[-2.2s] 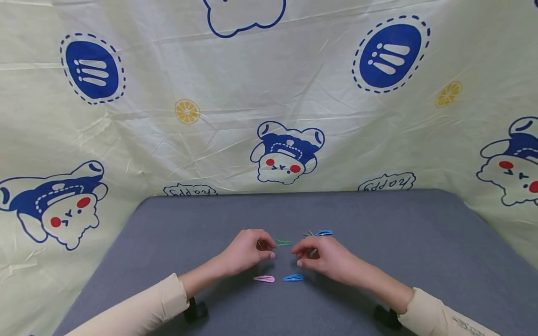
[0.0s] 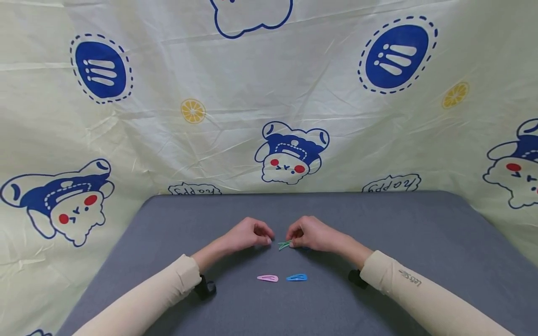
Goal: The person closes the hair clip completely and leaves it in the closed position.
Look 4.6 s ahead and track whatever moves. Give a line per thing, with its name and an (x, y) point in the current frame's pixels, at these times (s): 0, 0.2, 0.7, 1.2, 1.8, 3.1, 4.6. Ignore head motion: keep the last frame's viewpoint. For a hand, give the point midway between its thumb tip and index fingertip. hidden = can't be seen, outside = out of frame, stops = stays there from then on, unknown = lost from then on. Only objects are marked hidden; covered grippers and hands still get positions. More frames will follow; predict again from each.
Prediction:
green snap hair clip: (286, 245) (285, 242) (285, 236) (291, 232) (297, 232) (302, 254) (305, 261)
left hand: (281, 237) (280, 239) (280, 234) (283, 231) (290, 233) (308, 256) (308, 261)
right hand: (298, 242) (296, 240) (296, 235) (303, 231) (309, 233) (317, 254) (319, 259)

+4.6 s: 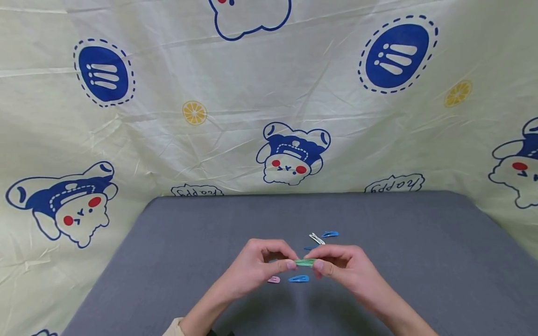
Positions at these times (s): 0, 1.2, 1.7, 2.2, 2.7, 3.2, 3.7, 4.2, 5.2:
green snap hair clip: (305, 262) (306, 259) (306, 263) (311, 266) (319, 266) (325, 269) (328, 274) (330, 277) (330, 278)
left hand: (308, 262) (306, 261) (306, 266) (310, 266) (319, 268) (325, 272) (328, 276) (329, 278) (317, 258)
right hand: (319, 260) (316, 260) (318, 264) (322, 267) (332, 266) (338, 269) (341, 274) (342, 278) (337, 253)

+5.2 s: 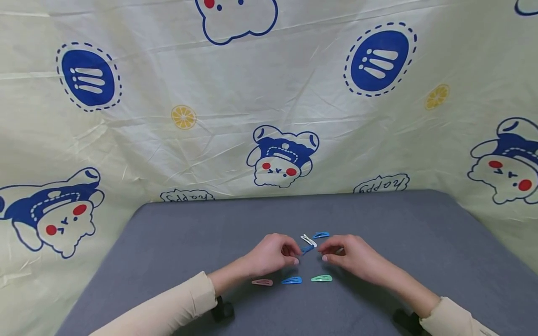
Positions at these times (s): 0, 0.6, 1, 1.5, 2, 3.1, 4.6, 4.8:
blue snap hair clip: (308, 249) (308, 249) (306, 250) (305, 251) (306, 249) (303, 246) (292, 270) (292, 270)
left hand: (308, 258) (296, 250) (295, 249) (296, 250) (294, 249) (289, 244) (300, 271) (299, 270)
right hand: (328, 253) (319, 244) (318, 246) (317, 250) (318, 247) (316, 244) (306, 267) (306, 269)

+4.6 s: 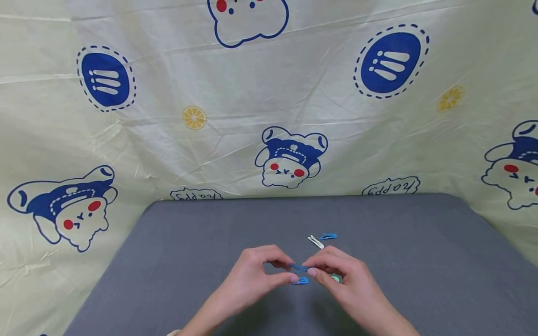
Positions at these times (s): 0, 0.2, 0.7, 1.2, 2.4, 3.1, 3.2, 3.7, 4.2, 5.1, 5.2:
blue snap hair clip: (300, 269) (300, 269) (300, 272) (300, 269) (298, 269) (290, 279) (288, 282) (279, 295) (271, 295) stops
left hand: (307, 271) (306, 270) (306, 273) (305, 271) (301, 271) (290, 277) (288, 280) (278, 294) (271, 295) stops
right hand: (314, 268) (313, 269) (315, 269) (314, 270) (311, 268) (302, 282) (300, 285) (290, 296) (285, 297) stops

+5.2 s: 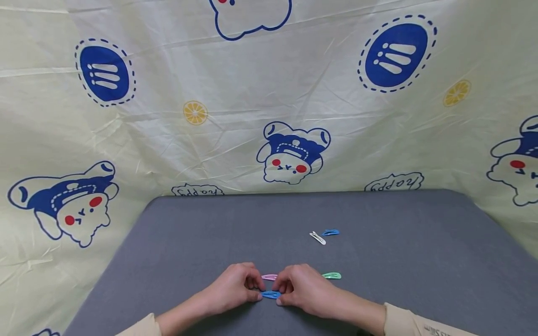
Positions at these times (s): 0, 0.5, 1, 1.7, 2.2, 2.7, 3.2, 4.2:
left hand: (273, 292) (273, 278) (282, 262) (299, 241) (307, 233) (306, 233) (305, 235) (301, 234)
right hand: (283, 296) (292, 282) (310, 272) (335, 242) (333, 239) (329, 239) (328, 242) (323, 238)

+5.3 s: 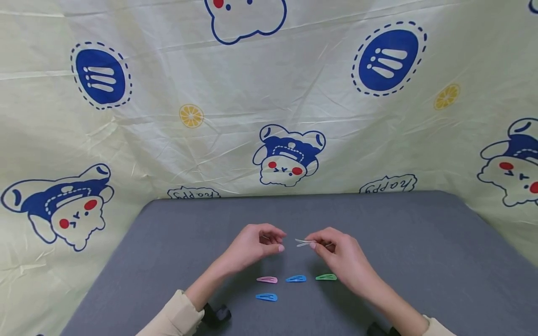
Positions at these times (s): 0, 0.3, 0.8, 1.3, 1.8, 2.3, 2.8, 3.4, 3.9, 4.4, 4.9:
white snap hair clip: (305, 243) (304, 249) (303, 261) (300, 267) (297, 268) (298, 269) (300, 268) (301, 265) (299, 267) (300, 272) (298, 281)
left hand: (294, 241) (293, 250) (299, 261) (306, 271) (306, 269) (305, 267) (306, 268) (306, 267) (304, 269) (302, 273) (298, 282)
right hand: (316, 243) (315, 249) (317, 259) (313, 263) (312, 267) (312, 266) (314, 269) (316, 266) (314, 267) (312, 272) (310, 280)

